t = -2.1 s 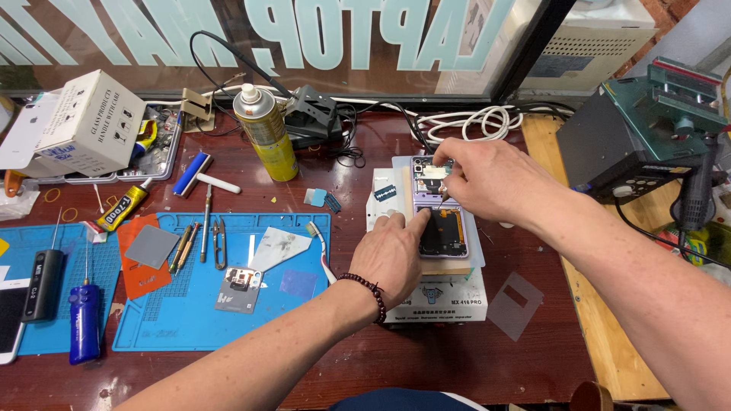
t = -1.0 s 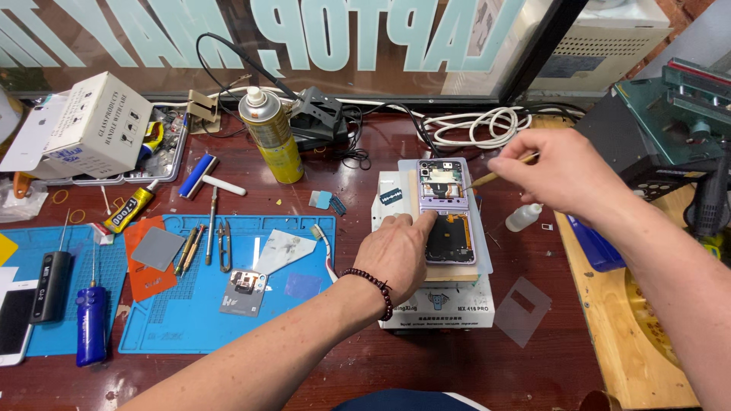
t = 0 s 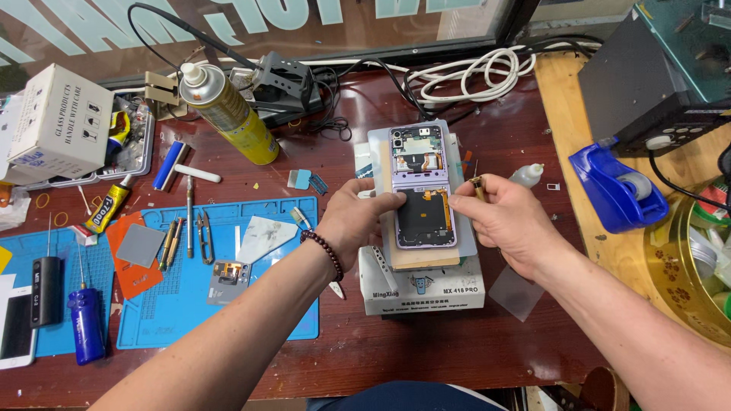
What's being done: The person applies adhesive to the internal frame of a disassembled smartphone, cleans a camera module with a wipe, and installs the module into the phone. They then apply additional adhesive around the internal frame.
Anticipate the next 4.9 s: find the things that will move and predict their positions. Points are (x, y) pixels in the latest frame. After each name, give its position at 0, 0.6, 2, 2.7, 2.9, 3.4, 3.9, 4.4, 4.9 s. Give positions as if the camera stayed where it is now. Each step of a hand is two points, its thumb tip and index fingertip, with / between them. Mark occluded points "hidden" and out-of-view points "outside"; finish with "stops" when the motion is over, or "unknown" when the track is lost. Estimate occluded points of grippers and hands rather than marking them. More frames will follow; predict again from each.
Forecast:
brass-handled pick tool: (480, 190) (475, 146) (474, 113) (469, 111) (463, 117) (459, 127) (458, 126) (464, 128) (468, 132)
left hand: (401, 199)/(383, 187) (401, 163)/(395, 153) (402, 131)/(380, 121) (396, 128)/(376, 120) (393, 131)/(372, 124) (388, 143)/(377, 143) (390, 146)/(375, 135) (395, 146)/(375, 137) (397, 151)/(377, 142)
right hand: (454, 199)/(459, 200) (454, 155)/(456, 157) (451, 121)/(454, 124) (451, 121)/(448, 122) (442, 127)/(443, 124) (436, 140)/(439, 134) (438, 140)/(441, 133) (443, 140)/(444, 133) (447, 145)/(448, 138)

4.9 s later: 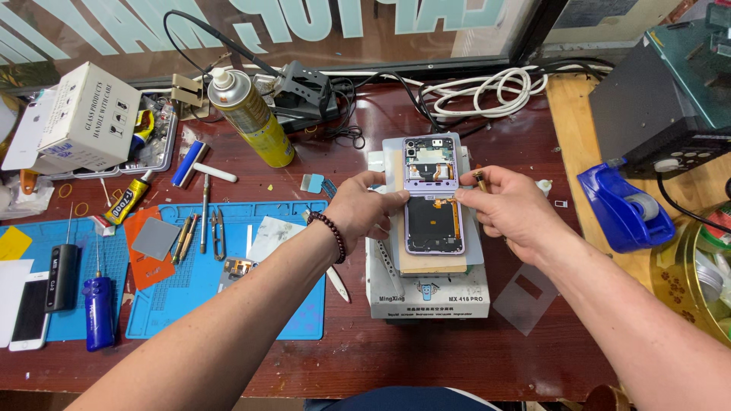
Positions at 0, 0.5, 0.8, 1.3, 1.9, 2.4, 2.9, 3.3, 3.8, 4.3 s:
brass-handled pick tool: (481, 183) (496, 202) (492, 218) (469, 216) (459, 226) (462, 222) (457, 222) (473, 218) (493, 206) (470, 212)
left hand: (408, 196)/(388, 181) (415, 209)/(396, 193) (413, 220)/(398, 203) (395, 221)/(383, 203) (388, 228)/(369, 206) (389, 226)/(369, 199) (387, 225)/(365, 186) (393, 219)/(365, 183) (391, 204)/(382, 201) (393, 239)/(386, 228)
right hand: (459, 195)/(460, 186) (467, 207)/(467, 198) (466, 219)/(466, 209) (448, 220)/(450, 211) (440, 229)/(444, 219) (444, 226)/(447, 217) (440, 225)/(442, 214) (450, 219)/(451, 210) (468, 210)/(468, 206) (451, 217)/(455, 216)

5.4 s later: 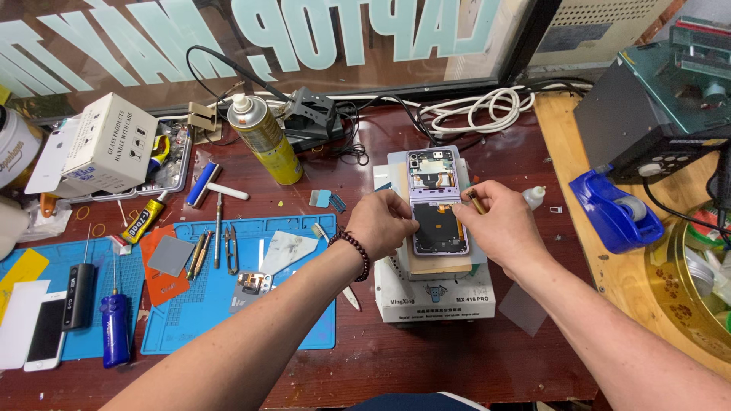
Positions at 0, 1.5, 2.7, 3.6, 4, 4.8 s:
opened purple flip phone: (437, 202) (437, 202) (432, 200) (432, 180) (431, 181) (425, 186)
brass-handled pick tool: (477, 204) (630, 239) stops
small SIM tray: (555, 209) (578, 202) (594, 185) (511, 109) (502, 108) (486, 123)
left hand: (417, 226)/(407, 222) (482, 181)/(450, 138) (494, 189)/(428, 145) (483, 176)/(436, 157) (490, 175)/(419, 157) (444, 170)/(420, 147)
right hand: (456, 207)/(461, 203) (575, 211)/(573, 199) (586, 195)/(581, 194) (494, 118)/(500, 113) (482, 120)/(490, 120) (478, 133)/(484, 128)

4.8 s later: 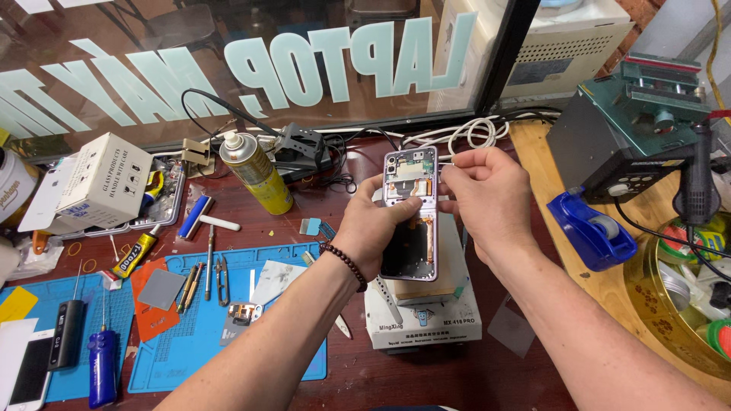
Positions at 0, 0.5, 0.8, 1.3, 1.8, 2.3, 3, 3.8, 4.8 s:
opened purple flip phone: (410, 213) (403, 222) (405, 221) (409, 218) (405, 210) (413, 218) (408, 224) (414, 231) (405, 231)
white cleaning wipe: (278, 279) (278, 279) (278, 279) (278, 279) (278, 279) (278, 279) (278, 279) (278, 279) (295, 233)
left hand: (418, 200)/(398, 180) (409, 208)/(399, 190) (415, 207)/(398, 187) (420, 204)/(398, 180) (413, 199)/(397, 169) (388, 214)/(400, 203) (379, 226)/(385, 214) (387, 230)/(384, 225) (299, 237)/(289, 226)
right hand: (446, 167)/(451, 162) (444, 173)/(446, 165) (446, 174)/(447, 163) (446, 176)/(455, 164) (427, 185)/(425, 162) (435, 210)/(430, 192) (424, 223)/(422, 210) (427, 231)/(427, 217) (417, 210)/(421, 198)

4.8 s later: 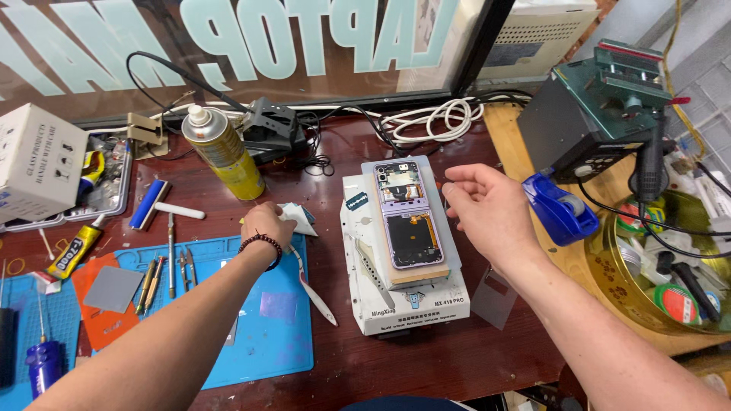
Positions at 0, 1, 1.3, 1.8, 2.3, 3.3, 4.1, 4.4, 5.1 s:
white cleaning wipe: (296, 217) (314, 280) (334, 271) (118, 140) (96, 128) (4, 251) (54, 289) (71, 274) outside
gray phone cover panel with flex cable: (230, 322) (230, 322) (230, 322) (230, 322) (218, 307) (188, 190) (203, 180) (201, 182) (244, 219)
left hand: (293, 221)/(280, 210) (325, 244)/(326, 238) (310, 253)/(308, 245) (202, 311)/(176, 309) (207, 318)/(169, 306) (160, 198)/(163, 182) (183, 195)/(177, 172) (180, 192)/(175, 174) (204, 222)/(218, 213)
right hand: (446, 190)/(446, 178) (337, 256)/(329, 236) (337, 242)/(334, 233) (163, 125)/(161, 119) (157, 115)/(157, 114) (173, 190)/(184, 189) (202, 193)/(212, 200) (219, 196)/(225, 203) (191, 210)/(203, 204)

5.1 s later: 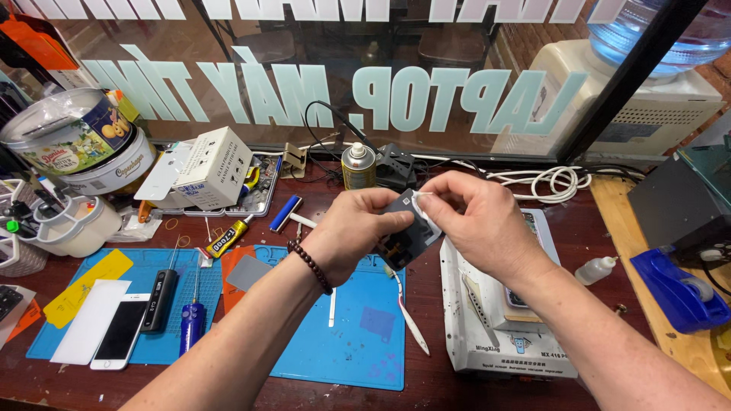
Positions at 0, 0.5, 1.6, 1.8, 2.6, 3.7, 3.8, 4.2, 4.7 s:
white cleaning wipe: (421, 205) (425, 215) (425, 237) (444, 244) (425, 240) (359, 146) (345, 139) (335, 140) (338, 138)
gray phone cover panel with flex cable: (407, 229) (407, 239) (392, 245) (390, 247) (387, 256) (333, 239) (321, 233) (312, 222) (317, 216)
left hand: (411, 217)/(416, 213) (410, 220)/(413, 221) (395, 229)/(401, 228) (389, 228)/(392, 230) (388, 233)/(390, 227) (318, 227)/(323, 224) (307, 219)/(316, 217) (300, 208)/(309, 205) (305, 199)/(319, 195)
right hand: (422, 201)/(421, 201) (428, 209)/(428, 212) (428, 234)/(428, 237) (442, 236)/(441, 238) (424, 232)/(422, 238) (360, 146)/(360, 139) (348, 138)/(347, 131) (338, 141)/(336, 137) (341, 138)/(339, 135)

